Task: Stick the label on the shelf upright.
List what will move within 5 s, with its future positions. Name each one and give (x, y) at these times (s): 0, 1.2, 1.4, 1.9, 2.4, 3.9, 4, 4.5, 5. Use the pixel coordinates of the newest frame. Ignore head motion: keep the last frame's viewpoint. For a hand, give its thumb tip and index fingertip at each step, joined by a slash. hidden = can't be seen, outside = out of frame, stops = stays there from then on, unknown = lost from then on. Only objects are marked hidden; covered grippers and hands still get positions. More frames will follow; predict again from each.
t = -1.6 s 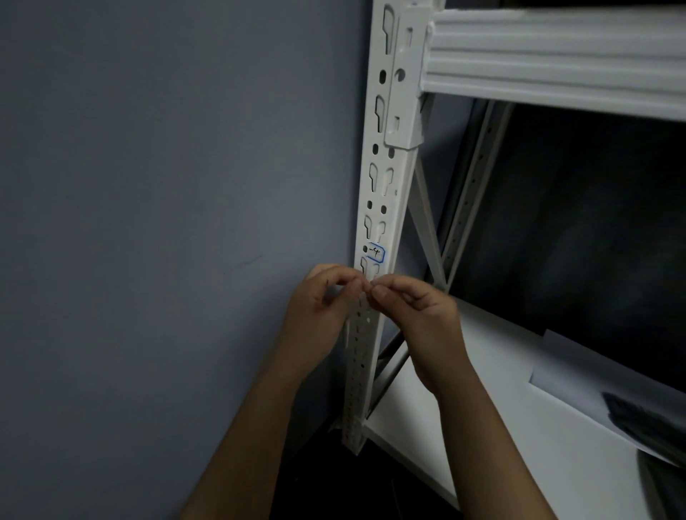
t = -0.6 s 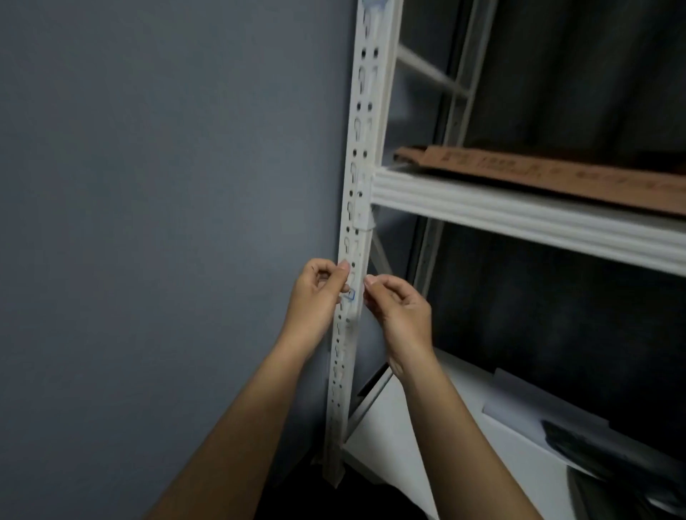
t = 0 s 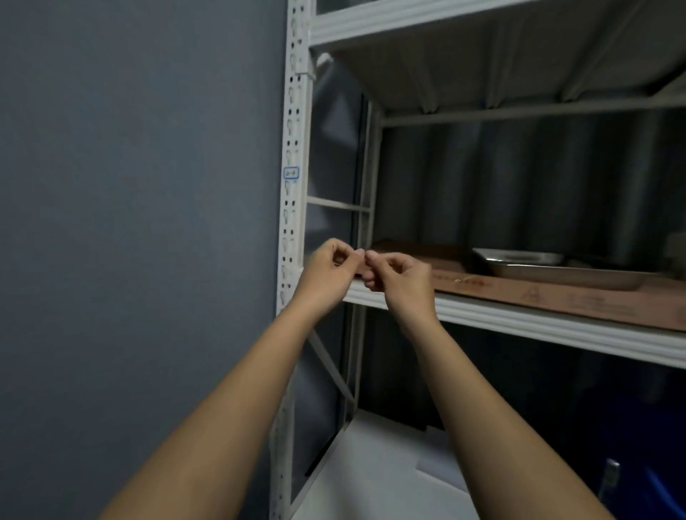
left hand: (360, 247)/(359, 257) (455, 226)/(460, 232) (434, 215)/(432, 229) (289, 288)/(289, 296) (264, 376)/(268, 363) (280, 358)/(279, 359) (280, 358)/(279, 359) (282, 357)/(284, 357) (278, 356)/(271, 348)
right hand: (371, 253)/(364, 264) (508, 245)/(508, 244) (458, 221)/(458, 226) (313, 296)/(305, 296) (289, 372)/(299, 363) (292, 365)/(296, 359) (292, 364)/(296, 358) (291, 364)/(296, 357) (289, 360)/(293, 349)

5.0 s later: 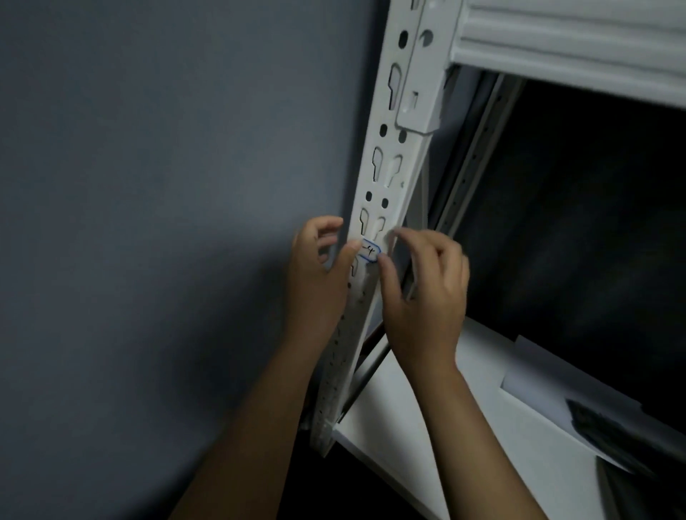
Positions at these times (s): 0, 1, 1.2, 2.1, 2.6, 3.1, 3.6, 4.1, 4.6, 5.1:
left hand: (358, 238)/(346, 221) (350, 254)/(347, 233) (351, 256)/(347, 237) (363, 244)/(364, 243) (361, 245)/(362, 248) (360, 229)/(365, 232) (361, 239)/(364, 239) (365, 249)/(372, 247) (373, 247)/(375, 248) (376, 247)/(380, 248)
right hand: (384, 253)/(394, 232) (383, 238)/(376, 237) (394, 247)/(402, 240) (372, 251)/(396, 220) (385, 259)/(393, 219) (380, 265)/(393, 223) (379, 270)/(390, 224) stops

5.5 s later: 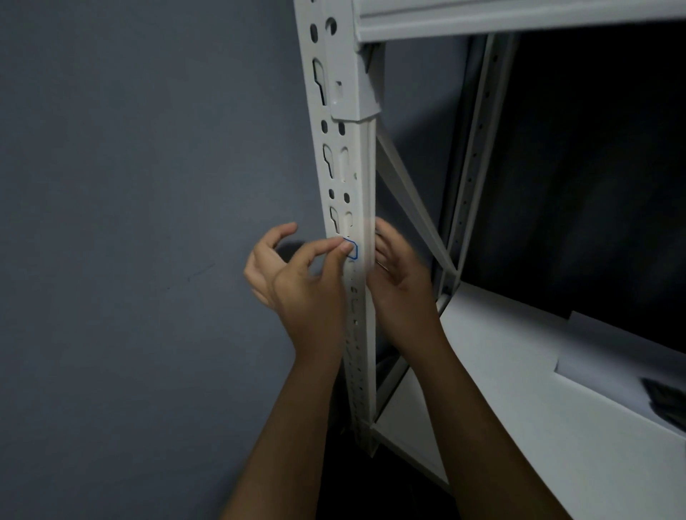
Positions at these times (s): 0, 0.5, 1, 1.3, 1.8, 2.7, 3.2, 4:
left hand: (352, 239)/(348, 242) (350, 239)/(345, 239) (351, 242)/(350, 241) (347, 242)/(348, 246) (341, 241)/(342, 243) (340, 243)/(339, 244) (339, 238)/(334, 241) (332, 239)/(328, 238)

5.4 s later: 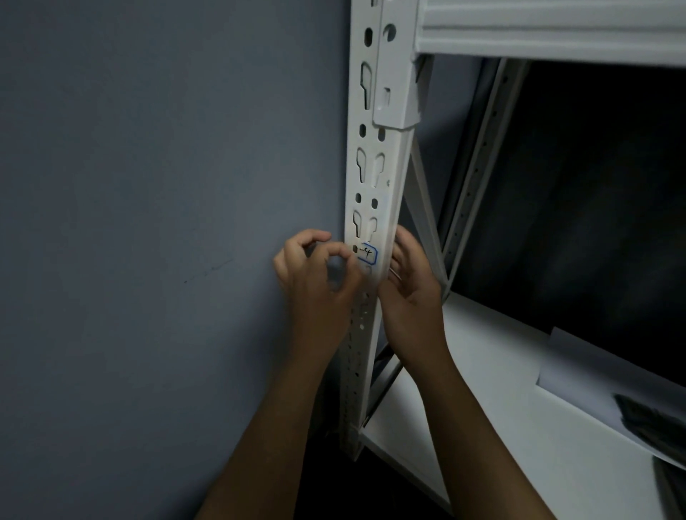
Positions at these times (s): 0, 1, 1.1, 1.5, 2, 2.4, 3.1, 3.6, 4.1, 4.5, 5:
left hand: (357, 255)/(354, 256) (343, 278)/(350, 275) (341, 279)/(350, 274) (335, 262)/(338, 255) (352, 260)/(354, 255) (352, 257)/(356, 255) (344, 251)/(345, 254) (351, 253)/(343, 251) (351, 263)/(344, 243) (347, 257)/(342, 242) (347, 258)/(347, 243)
right hand: (366, 269)/(383, 225) (355, 283)/(355, 273) (355, 280)/(353, 271) (389, 267)/(394, 267) (383, 271)/(394, 262) (382, 273)/(391, 264) (386, 271)/(388, 264) (398, 265)/(401, 252) (395, 263)/(397, 246) (396, 262)/(394, 248) (394, 265)/(392, 250)

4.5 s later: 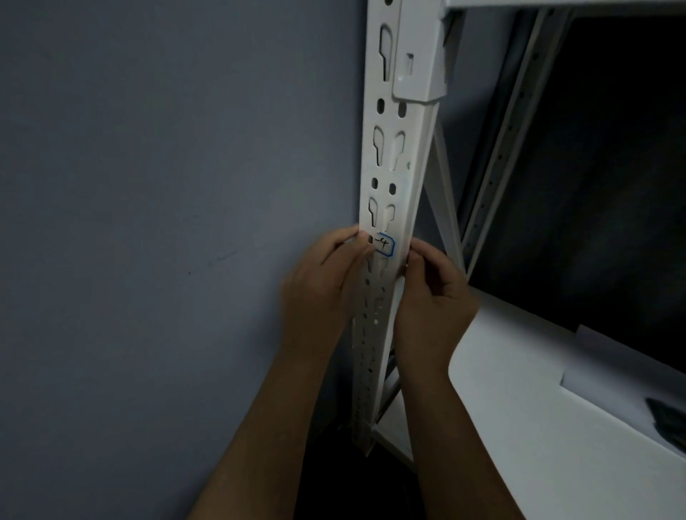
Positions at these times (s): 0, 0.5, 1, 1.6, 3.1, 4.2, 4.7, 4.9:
tiny white paper scrap: hidden hidden hidden hidden hidden (355, 274) (348, 288) (350, 288)
left hand: (362, 248)/(357, 232) (361, 250)/(362, 233) (364, 252)/(359, 236) (365, 249)/(358, 238) (362, 248)/(359, 236) (349, 271)/(351, 264) (346, 289)/(346, 282) (346, 290)/(348, 289)
right hand: (414, 254)/(413, 239) (412, 257)/(411, 241) (414, 256)/(413, 240) (415, 256)/(409, 242) (414, 256)/(409, 243) (360, 284)/(366, 262) (355, 293)/(350, 286) (358, 301)/(349, 286)

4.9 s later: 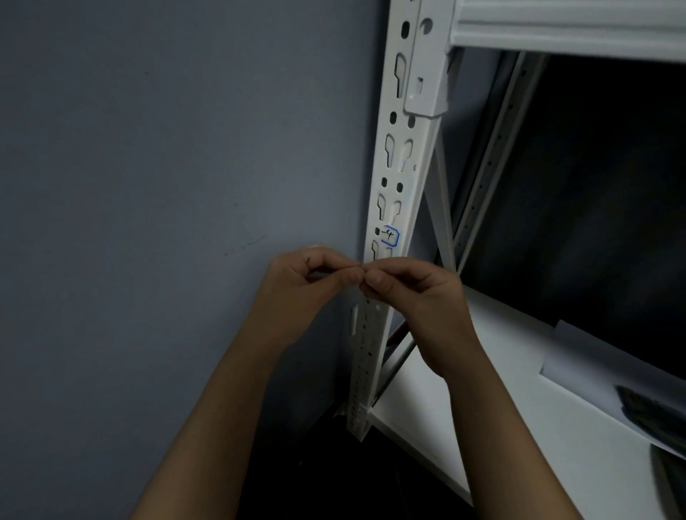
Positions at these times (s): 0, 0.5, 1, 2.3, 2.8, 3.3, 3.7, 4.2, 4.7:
tiny white paper scrap: (363, 269) (369, 262) (391, 256) hidden hidden hidden hidden hidden hidden
left hand: (359, 272)/(362, 270) (364, 265)/(371, 262) (385, 262)/(392, 257) unknown
right hand: (372, 279)/(363, 268) (373, 268)/(365, 261) (391, 261)/(386, 260) unknown

